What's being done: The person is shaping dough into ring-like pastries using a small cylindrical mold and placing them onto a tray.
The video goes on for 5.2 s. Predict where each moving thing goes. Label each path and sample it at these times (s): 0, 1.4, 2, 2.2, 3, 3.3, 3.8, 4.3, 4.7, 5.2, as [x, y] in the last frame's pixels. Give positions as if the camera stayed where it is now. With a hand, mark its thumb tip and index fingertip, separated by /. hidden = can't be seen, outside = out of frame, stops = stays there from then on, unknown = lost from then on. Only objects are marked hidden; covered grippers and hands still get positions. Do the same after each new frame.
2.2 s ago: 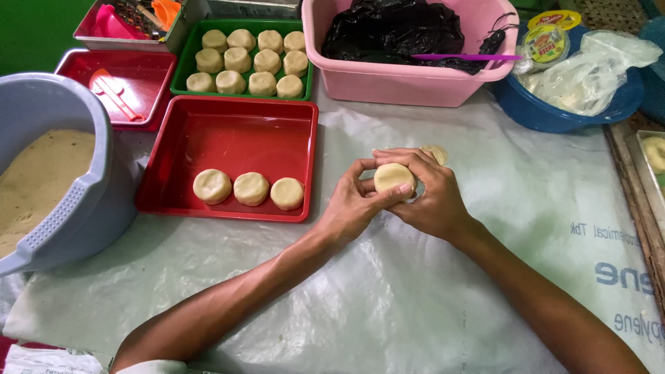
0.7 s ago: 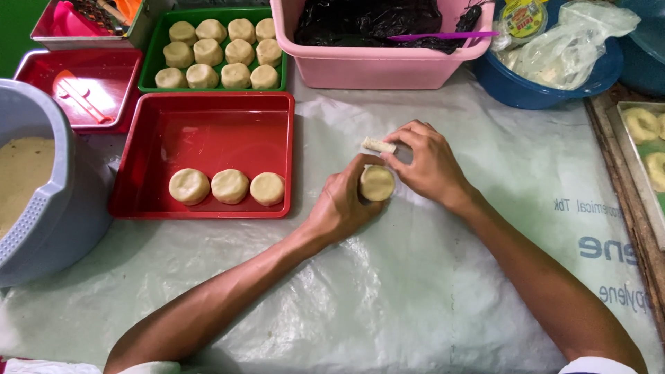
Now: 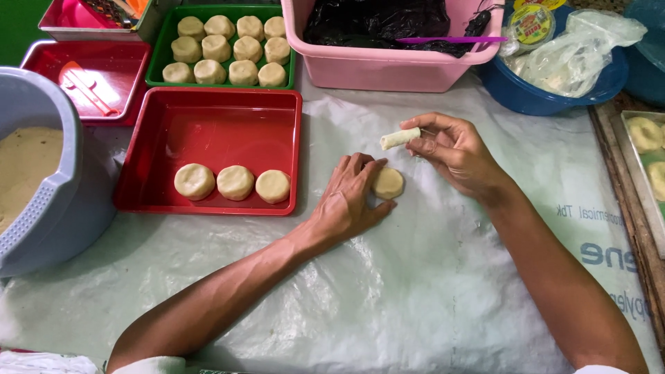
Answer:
small white cylindrical mold: [400, 138] [395, 165] [392, 172] [394, 172] [391, 173] [390, 174] [388, 178] stops
right hand: [411, 142]/[406, 124] [400, 172]/[393, 152] [399, 176]/[387, 164] [401, 175]/[390, 166] [394, 177]/[388, 168] [391, 182]/[396, 171] [395, 181]/[385, 176] [386, 182]/[395, 174] [393, 182]/[390, 175] [392, 186]/[386, 179]

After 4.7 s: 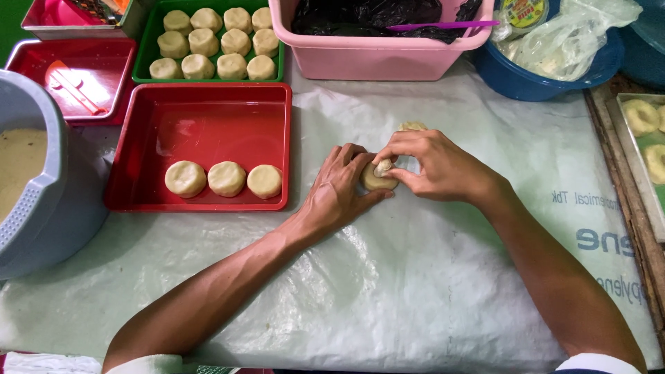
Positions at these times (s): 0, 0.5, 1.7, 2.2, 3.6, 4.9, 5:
small white cylindrical mold: [382, 167] [382, 171] [407, 146] [413, 150] [415, 162] hidden hidden
left hand: [390, 194]/[378, 161] [387, 196]/[378, 162] [389, 198]/[377, 170] [387, 197]/[380, 177] [366, 175]/[370, 149] [373, 203]/[368, 160] [371, 203]/[365, 150]
right hand: [388, 173]/[384, 166] [387, 177]/[381, 171] [402, 142]/[419, 140] [412, 146]/[428, 147] [402, 174]/[401, 165] [387, 196]/[382, 172] [383, 195]/[383, 180]

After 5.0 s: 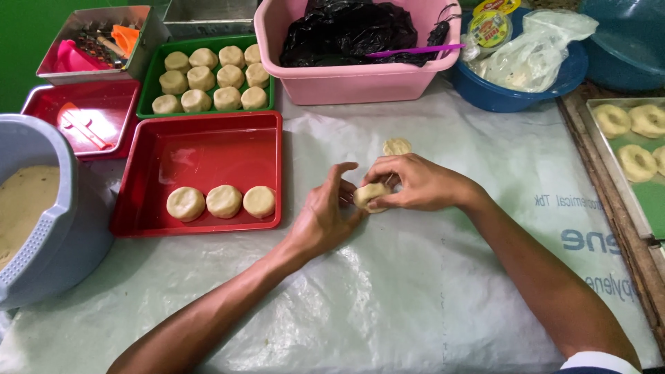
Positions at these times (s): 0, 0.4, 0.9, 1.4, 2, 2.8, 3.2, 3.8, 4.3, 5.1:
pale round dough piece: [372, 196] [381, 177] [657, 144] outside [657, 189] [647, 211] stops
pale round dough piece: [185, 204] [185, 204] [185, 204] [185, 204] [185, 204] [185, 204] [185, 204] [185, 204] [167, 210] [169, 216]
left hand: [362, 215]/[353, 165] [363, 184]/[345, 143] [442, 245]/[445, 202] [445, 257]/[448, 216] [441, 255]/[446, 217] [421, 256]/[432, 228] [380, 269]/[385, 259] [325, 217]/[314, 216] [326, 215]/[318, 181] [309, 216]/[310, 204]
right hand: [372, 206]/[372, 192] [383, 177]/[373, 168] outside/[659, 111] outside/[663, 168] [664, 180]/[655, 172] outside [579, 151]/[574, 144] [251, 188]/[255, 183] [166, 226]/[161, 204] [166, 220]/[176, 207]

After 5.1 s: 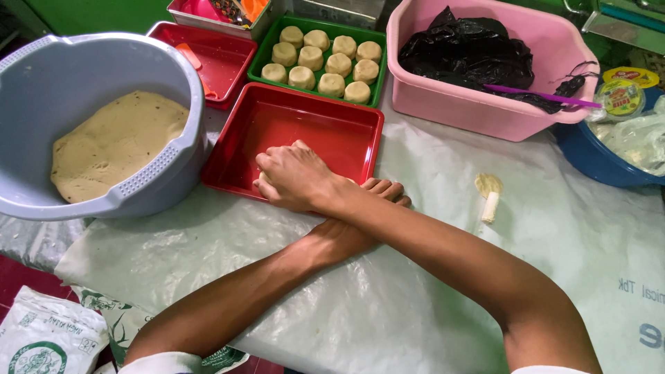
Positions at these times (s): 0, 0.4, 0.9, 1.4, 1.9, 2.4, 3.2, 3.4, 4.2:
small white cylindrical mold: [490, 207] [490, 207] [490, 207] [490, 207] [491, 207] [491, 206] [479, 195] [477, 198] [473, 205]
pale round dough piece: [264, 179] [272, 183] [289, 151] [451, 190] [448, 210] stops
left hand: [397, 220]/[399, 208] [394, 216]/[400, 196] [399, 226]/[400, 214] [408, 210]/[411, 193] [453, 233]/[458, 180] [462, 232]/[456, 188] [461, 233]/[453, 194] stops
right hand: [263, 182]/[271, 172] [274, 196]/[271, 183] [288, 148]/[279, 120] [459, 183]/[455, 163] [463, 206]/[457, 195] [492, 201]/[501, 196] [482, 198]/[482, 178] [480, 200]/[479, 181] [480, 204]/[472, 196]

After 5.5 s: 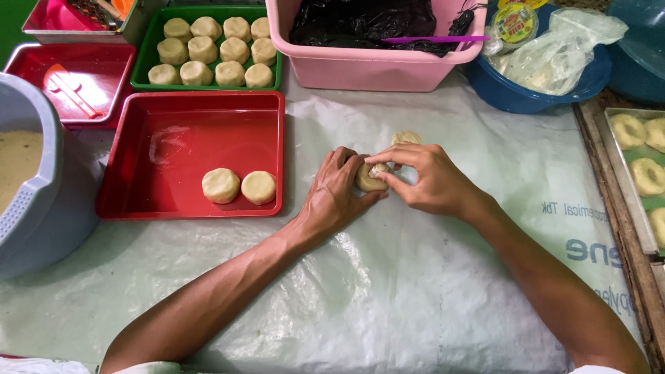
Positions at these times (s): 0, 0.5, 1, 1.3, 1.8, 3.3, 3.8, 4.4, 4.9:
small white cylindrical mold: [378, 169] [377, 165] [375, 169] [377, 167] [374, 172] [377, 169] [374, 168] [413, 143] [404, 161]
left hand: [381, 197]/[370, 161] [383, 196]/[369, 160] [381, 199]/[367, 158] [381, 197]/[366, 155] [379, 200]/[365, 153] [382, 200]/[366, 150] [381, 199]/[366, 150] [386, 200]/[375, 170] [383, 197]/[373, 179]
right hand: [380, 175]/[371, 165] [370, 170]/[377, 158] [377, 172]/[369, 162] [370, 171]/[377, 161] [379, 174]/[371, 168] [370, 175]/[375, 162] [371, 177]/[375, 163] [409, 127]/[416, 127] [397, 148]/[399, 140]

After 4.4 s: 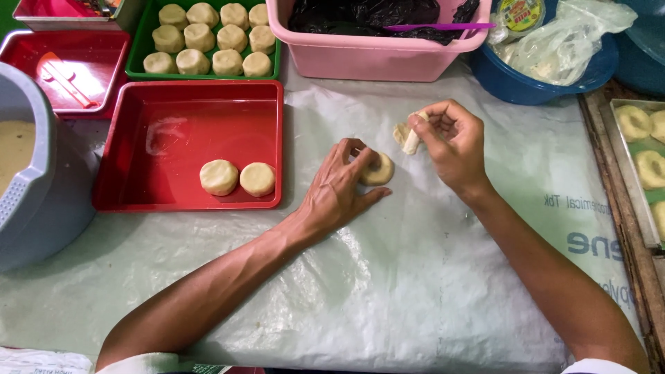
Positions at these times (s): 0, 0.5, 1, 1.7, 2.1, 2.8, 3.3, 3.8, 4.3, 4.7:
small white cylindrical mold: [415, 135] [405, 153] stops
right hand: [411, 118]/[418, 118] [398, 140]/[401, 132] [391, 145]/[403, 133] [392, 141]/[403, 128] [392, 141]/[403, 133] [391, 142]/[406, 138] [394, 140]/[408, 136] [394, 142]/[406, 142] [401, 134]/[410, 139] [400, 135]/[406, 138]

